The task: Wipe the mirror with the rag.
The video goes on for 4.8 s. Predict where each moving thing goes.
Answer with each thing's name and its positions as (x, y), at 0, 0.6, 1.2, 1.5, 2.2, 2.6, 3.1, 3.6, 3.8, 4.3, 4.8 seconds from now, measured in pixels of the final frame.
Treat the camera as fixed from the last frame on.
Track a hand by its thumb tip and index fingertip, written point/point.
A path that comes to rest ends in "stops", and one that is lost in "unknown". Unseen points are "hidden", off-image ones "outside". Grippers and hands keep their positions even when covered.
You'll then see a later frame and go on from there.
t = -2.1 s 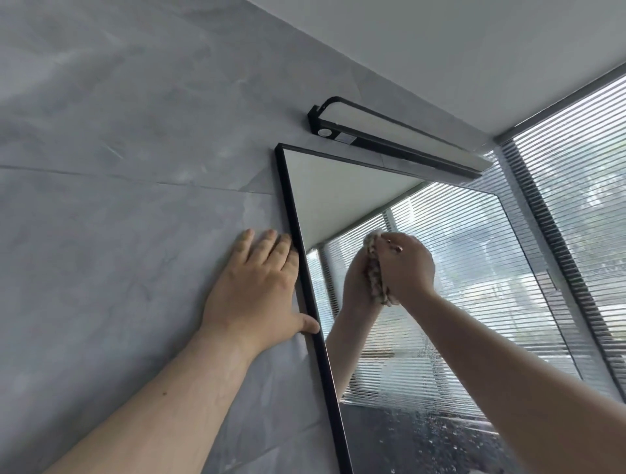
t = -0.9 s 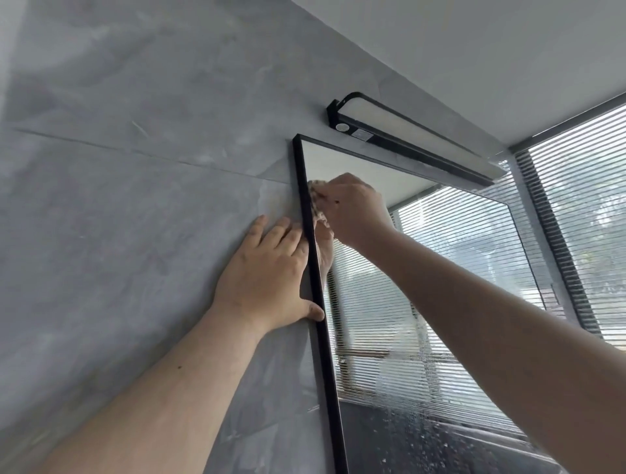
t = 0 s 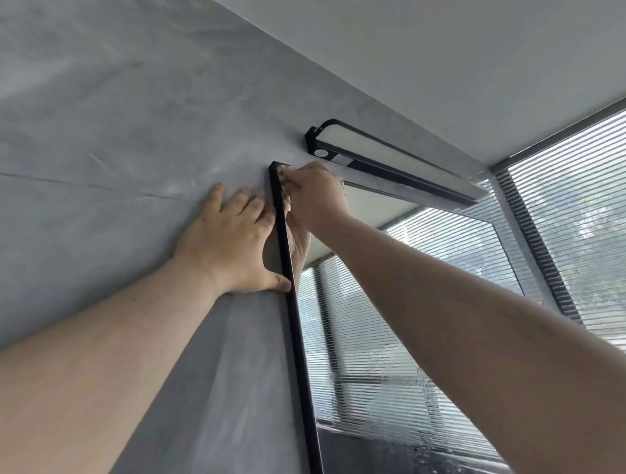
checkered beige rag: (286, 191) (313, 251) (341, 216) (346, 227) (363, 229) (289, 198) (376, 217) (352, 305) (346, 292) (332, 228) (316, 333)
left hand: (296, 282)/(273, 200) (300, 282)/(274, 200) (298, 281)/(277, 200) (296, 283)/(276, 203) (297, 282)/(275, 202) (298, 282)/(276, 202) (297, 283)/(277, 201) (298, 283)/(276, 204) (298, 282)/(275, 203) (297, 283)/(275, 203) (297, 286)/(276, 214)
right hand: (289, 179)/(280, 174) (299, 267)/(296, 253) (340, 196)/(336, 191) (344, 198)/(339, 197) (364, 198)/(355, 205) (291, 190)/(288, 177) (378, 204)/(369, 191) (358, 303)/(349, 289) (353, 289)/(342, 273) (335, 221)/(326, 207) (322, 330)/(310, 313)

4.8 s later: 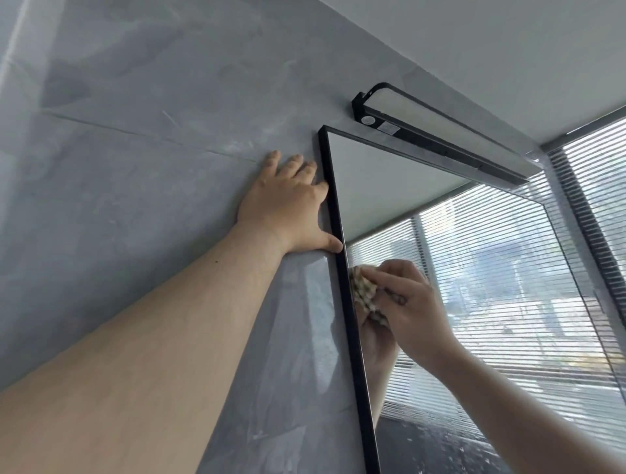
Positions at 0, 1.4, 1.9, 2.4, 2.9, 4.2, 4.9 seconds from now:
checkered beige rag: (366, 293) (374, 366) (383, 422) (377, 432) (399, 434) (431, 369) (457, 365)
left hand: (348, 246)/(326, 178) (350, 356)/(327, 280) (364, 366)/(337, 270) (363, 365)/(337, 272) (364, 365)/(338, 275) stops
right hand: (370, 292)/(362, 272) (389, 372)/(374, 350) (398, 424)/(381, 399) (380, 429)/(372, 410) (411, 405)/(406, 383) (445, 340)/(438, 330) (474, 340)/(466, 332)

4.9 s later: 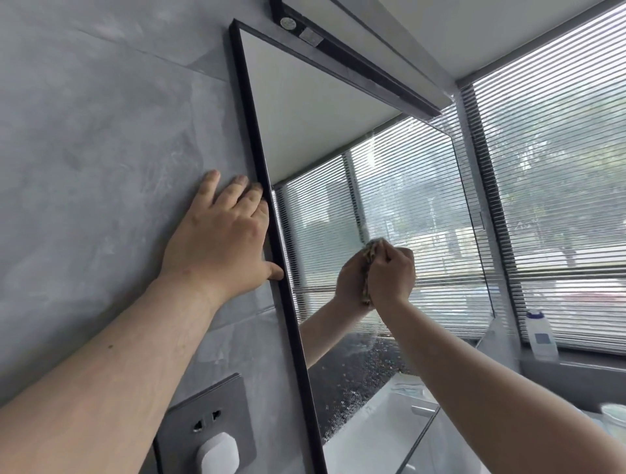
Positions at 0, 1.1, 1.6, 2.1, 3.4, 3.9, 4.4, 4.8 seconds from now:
checkered beige rag: (370, 269) (322, 275) (323, 190) (307, 225) (305, 169) (283, 235) (256, 85) (284, 183)
left hand: (289, 271)/(259, 194) (292, 270)/(265, 190) (292, 269)/(263, 190) (279, 288)/(248, 214) (284, 274)/(255, 197) (281, 215)/(250, 125) (282, 218)/(253, 130) (281, 219)/(254, 132)
right hand: (383, 247)/(378, 242) (327, 260)/(321, 249) (335, 180)/(333, 165) (317, 225)/(310, 211) (307, 148)/(306, 138) (287, 241)/(280, 224) (257, 77)/(254, 63) (282, 173)/(271, 155)

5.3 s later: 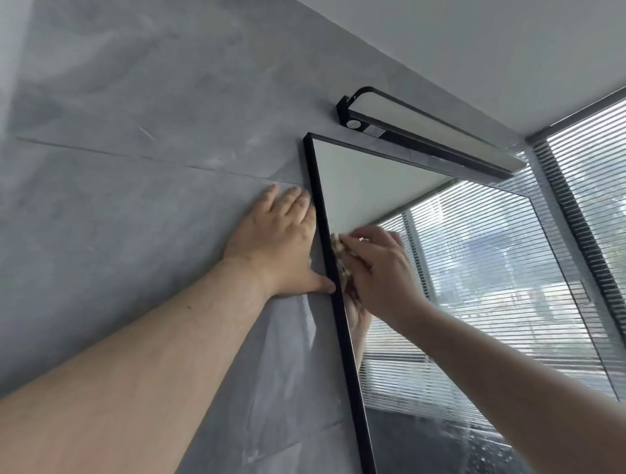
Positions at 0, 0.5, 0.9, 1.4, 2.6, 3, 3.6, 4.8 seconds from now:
checkered beige rag: (340, 256) (321, 152) (334, 202) (412, 212) (411, 190) (329, 161) (353, 301) (391, 252)
left hand: (343, 282)/(314, 191) (341, 282)/(315, 193) (344, 288)/(314, 206) (343, 287)/(317, 197) (344, 285)/(319, 193) (346, 287)/(319, 193) (343, 287)/(314, 201) (343, 287)/(313, 205)
right hand: (344, 252)/(338, 237) (323, 139)/(318, 131) (343, 193)/(334, 176) (422, 192)/(413, 187) (414, 166)/(407, 164) (335, 151)/(326, 141) (364, 294)/(346, 279) (402, 247)/(391, 237)

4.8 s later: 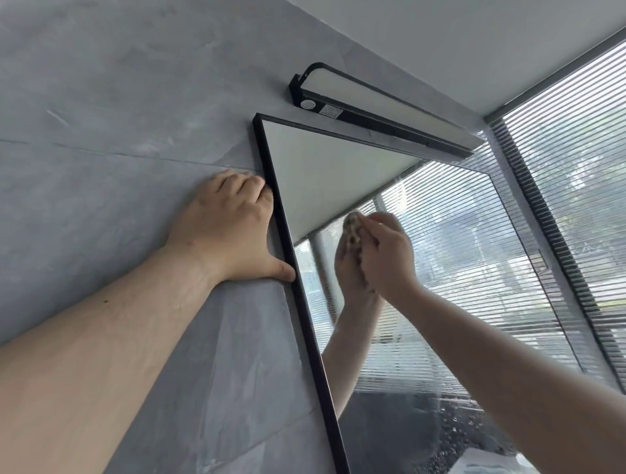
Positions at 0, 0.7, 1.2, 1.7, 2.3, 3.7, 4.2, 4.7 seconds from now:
checkered beige rag: (354, 235) (325, 275) (303, 239) (330, 353) (308, 276) (395, 325) (340, 340) outside
left hand: (302, 274)/(267, 191) (304, 275)/(263, 194) (302, 277)/(266, 194) (298, 277)/(263, 211) (300, 286)/(277, 223) (299, 291)/(273, 234) (312, 327)/(281, 252) (336, 403)/(295, 293)
right hand: (365, 229)/(353, 219) (337, 269)/(323, 261) (317, 235)/(302, 219) (335, 350)/(325, 326) (315, 272)/(303, 252) (401, 303)/(400, 308) (352, 314)/(339, 295) outside

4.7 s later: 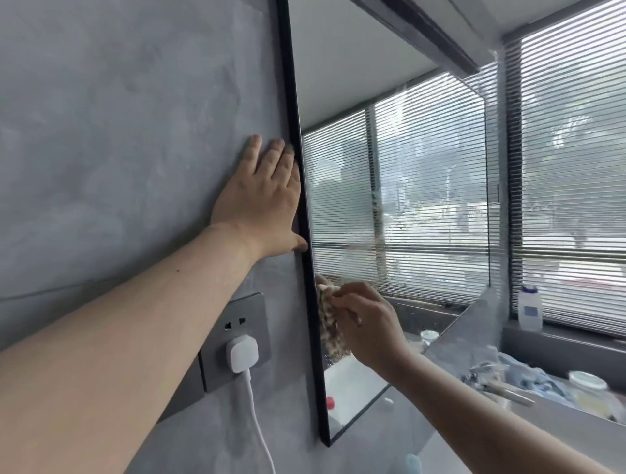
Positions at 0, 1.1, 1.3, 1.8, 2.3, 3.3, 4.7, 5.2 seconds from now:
checkered beige rag: (330, 324) (324, 291) (322, 313) (330, 338) (336, 408) (350, 426) (342, 403) (353, 372)
left hand: (314, 241)/(293, 152) (317, 264)/(296, 179) (316, 267)/(295, 186) (314, 273)/(293, 193) (312, 276)/(291, 199) (313, 275)/(294, 203) (309, 265)/(294, 205) (309, 264)/(294, 203)
right hand: (339, 308)/(329, 302) (330, 280)/(321, 260) (327, 313)/(321, 294) (338, 331)/(331, 316) (342, 413)/(337, 413) (358, 438)/(349, 418) (355, 385)/(350, 375) (346, 385)/(364, 353)

